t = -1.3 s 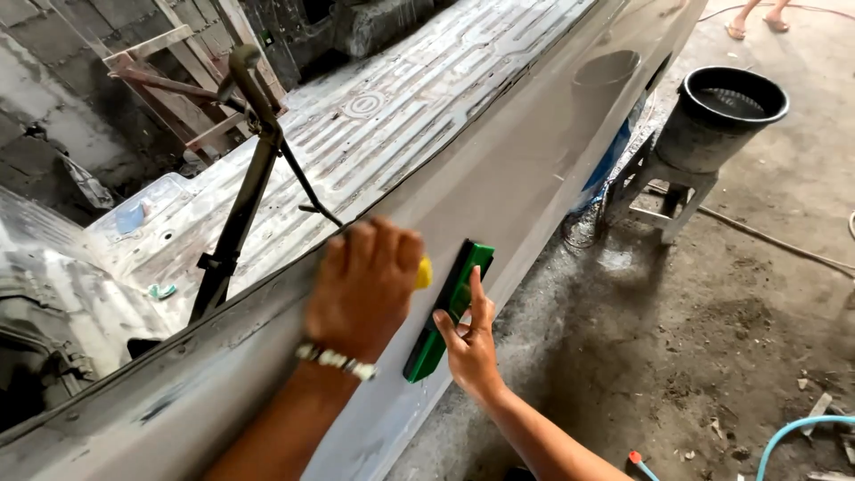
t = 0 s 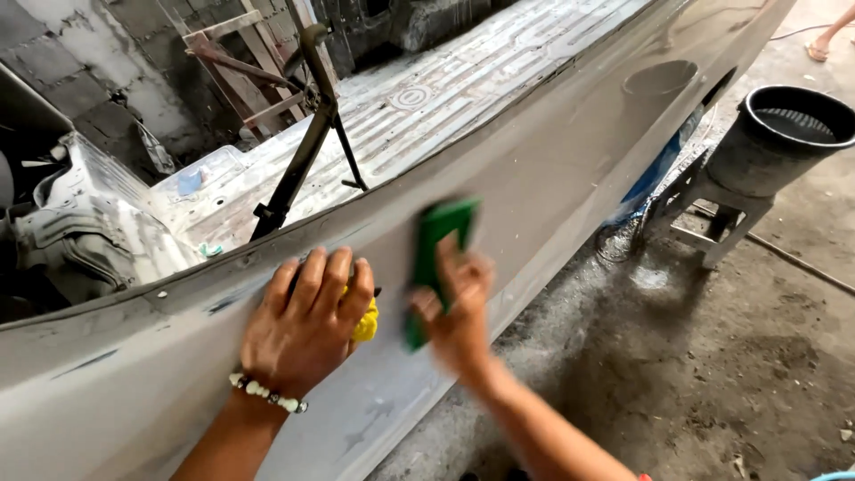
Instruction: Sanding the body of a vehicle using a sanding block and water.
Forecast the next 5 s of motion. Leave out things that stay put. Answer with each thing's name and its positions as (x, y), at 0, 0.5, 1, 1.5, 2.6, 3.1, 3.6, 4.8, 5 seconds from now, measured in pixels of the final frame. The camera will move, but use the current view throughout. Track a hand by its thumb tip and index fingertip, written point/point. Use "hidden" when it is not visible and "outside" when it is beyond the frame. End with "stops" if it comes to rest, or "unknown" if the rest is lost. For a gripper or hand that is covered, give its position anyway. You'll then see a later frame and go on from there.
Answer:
green sanding block: (438, 271) (404, 288) (433, 295) (461, 291) (485, 306) (510, 313) (533, 323) (457, 324) (456, 334)
yellow sponge cloth: (363, 318) (361, 314) (370, 306) (467, 325) (305, 264) (423, 209) (515, 231) (339, 186) (346, 218)
left hand: (355, 296)/(362, 262) (355, 287)/(358, 250) (370, 304)/(366, 282) (473, 330)/(474, 309) (351, 258)/(351, 228) (498, 215)/(505, 197) (518, 231)/(512, 219) (415, 176)/(405, 161) (402, 204)/(380, 198)
right hand: (423, 290)/(450, 238) (394, 310)/(429, 253) (419, 304)/(458, 260) (455, 333)/(467, 297) (489, 309)/(518, 267) (514, 315)/(543, 275) (537, 316)/(561, 290) (461, 322)/(483, 283) (459, 328)/(481, 288)

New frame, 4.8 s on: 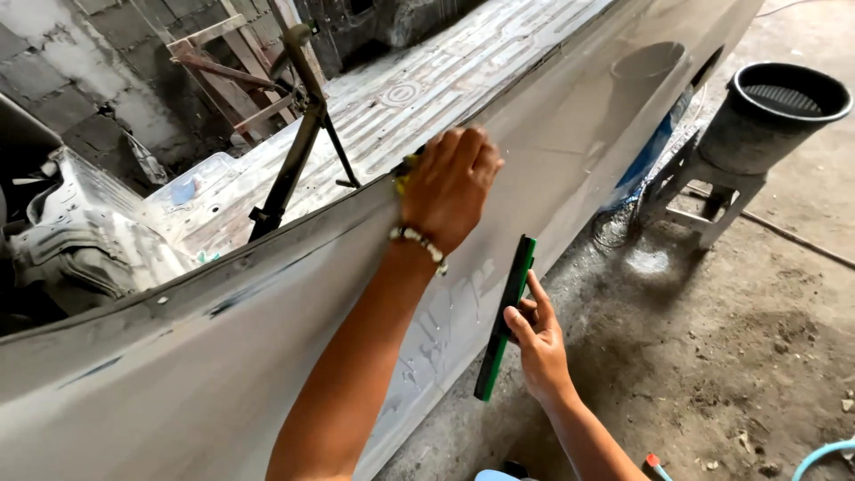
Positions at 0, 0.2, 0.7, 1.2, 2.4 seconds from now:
green sanding block: (506, 317) (506, 327) (510, 314) (512, 328) (617, 428)
yellow sponge cloth: (406, 176) (427, 205) (412, 219) (359, 276) (614, 388)
left hand: (481, 166)/(471, 152) (481, 192)/(462, 185) (489, 223)/(481, 214) (398, 266)/(391, 255) (623, 392)/(611, 375)
right hand: (512, 314)/(532, 276) (510, 320)/(529, 281) (514, 315)/(535, 279) (518, 323)/(538, 286) (638, 414)/(640, 383)

